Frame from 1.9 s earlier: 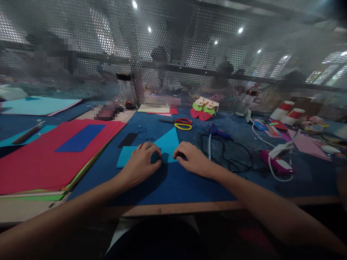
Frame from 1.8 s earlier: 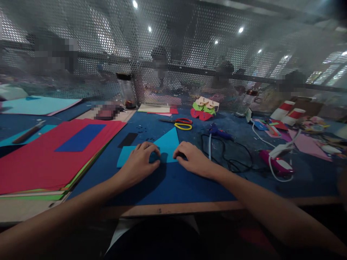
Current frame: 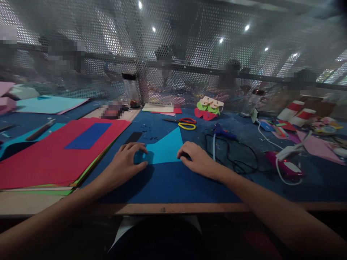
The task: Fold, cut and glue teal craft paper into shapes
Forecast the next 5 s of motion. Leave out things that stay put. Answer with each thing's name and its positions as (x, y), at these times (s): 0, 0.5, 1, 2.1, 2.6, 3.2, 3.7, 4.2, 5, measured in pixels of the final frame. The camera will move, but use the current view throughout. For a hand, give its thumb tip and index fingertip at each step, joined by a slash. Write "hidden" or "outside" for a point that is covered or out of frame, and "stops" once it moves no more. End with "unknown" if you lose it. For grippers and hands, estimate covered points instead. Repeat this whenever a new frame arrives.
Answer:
teal craft paper sheet: (163, 150) (163, 150) (162, 150) (161, 151) (161, 151) (161, 151) (152, 149) (154, 150) (158, 151)
left hand: (147, 161)/(146, 154) (144, 161)/(145, 149) (137, 162)/(142, 146) (125, 163)/(135, 145) (121, 165)/(132, 146) (135, 163)/(136, 157) (137, 167)/(148, 166) (137, 167)/(150, 165) (136, 167)/(150, 164)
right hand: (183, 157)/(179, 159) (183, 158)/(179, 159) (183, 157)/(179, 159) (183, 158)/(179, 159) (183, 157)/(179, 159) (183, 157)/(179, 159) (155, 162)/(155, 161) (162, 161)/(160, 159) (170, 161)/(167, 159)

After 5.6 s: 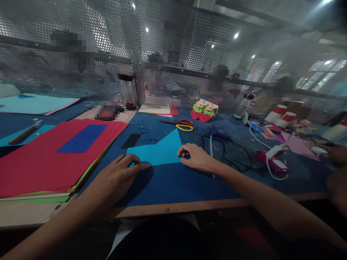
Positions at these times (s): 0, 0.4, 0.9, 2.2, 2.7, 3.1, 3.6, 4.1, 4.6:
left hand: (138, 169)/(150, 166) (137, 169)/(150, 166) (152, 167)/(152, 164) (157, 161)/(157, 146) (150, 163)/(150, 146) (148, 162)/(148, 146) (141, 163)/(142, 146) (131, 163)/(134, 145) (128, 164)/(131, 145)

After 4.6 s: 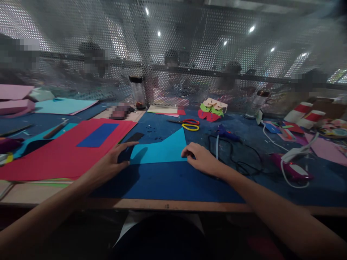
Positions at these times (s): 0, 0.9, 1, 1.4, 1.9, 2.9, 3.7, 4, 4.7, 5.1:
teal craft paper sheet: (165, 150) (165, 151) (164, 150) (164, 151) (162, 150) (170, 152) (173, 152) (173, 154) stops
left hand: (134, 160)/(138, 142) (130, 158)/(135, 143) (131, 156)/(134, 143) (142, 160)/(137, 143) (139, 161)/(141, 144) (164, 141)/(163, 137) (168, 137)/(167, 130) (174, 137)/(168, 129) (174, 138)/(170, 129) (173, 138)/(171, 128)
right hand: (190, 157)/(183, 158) (190, 157)/(183, 158) (190, 157)/(183, 158) (187, 152)/(181, 147) (181, 156)/(179, 139) (200, 137)/(192, 136) (205, 132)/(194, 138) (200, 133)/(193, 141) (197, 134)/(192, 143) (197, 132)/(193, 143)

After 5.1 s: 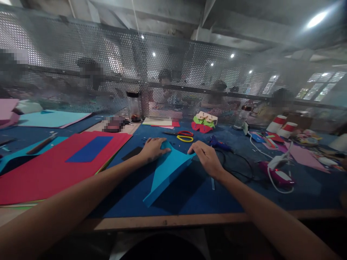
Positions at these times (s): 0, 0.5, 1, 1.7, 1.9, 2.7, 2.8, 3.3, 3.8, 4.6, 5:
teal craft paper sheet: (169, 168) (169, 165) (172, 170) (171, 180) (170, 181) (168, 182) (168, 182) (168, 182) (168, 182) (171, 179) (171, 176)
left hand: (169, 150)/(167, 140) (165, 141)/(167, 129) unknown
right hand: (193, 144)/(189, 154) (193, 143)/(191, 151) (188, 149)/(184, 143) (181, 153)/(179, 150) (180, 153)/(180, 150) (183, 157)/(178, 154) (183, 156)/(179, 153) (183, 156)/(182, 153) (185, 156)/(182, 155) (184, 147)/(184, 153) (182, 151)/(181, 156)

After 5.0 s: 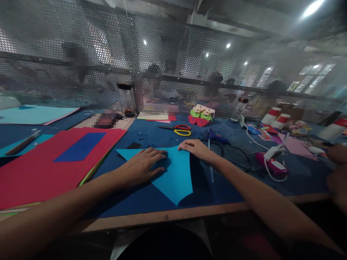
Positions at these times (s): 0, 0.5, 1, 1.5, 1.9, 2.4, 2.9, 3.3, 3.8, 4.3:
right hand: (180, 145)/(179, 151) (180, 145)/(183, 155) (181, 146)/(183, 155) (181, 147)/(184, 156) (182, 147)/(184, 156) (182, 145)/(181, 147) (185, 148)/(181, 147) (185, 149)/(179, 149) (185, 150)/(179, 152) (184, 148)/(180, 149)

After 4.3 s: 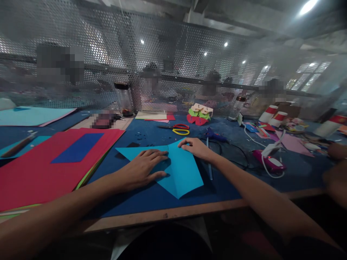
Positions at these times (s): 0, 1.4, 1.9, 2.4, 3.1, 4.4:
right hand: (182, 147)/(178, 148) (181, 149)/(178, 150) (182, 153)/(177, 154) (181, 150)/(178, 151) (182, 153)/(177, 155) (183, 156)/(177, 158)

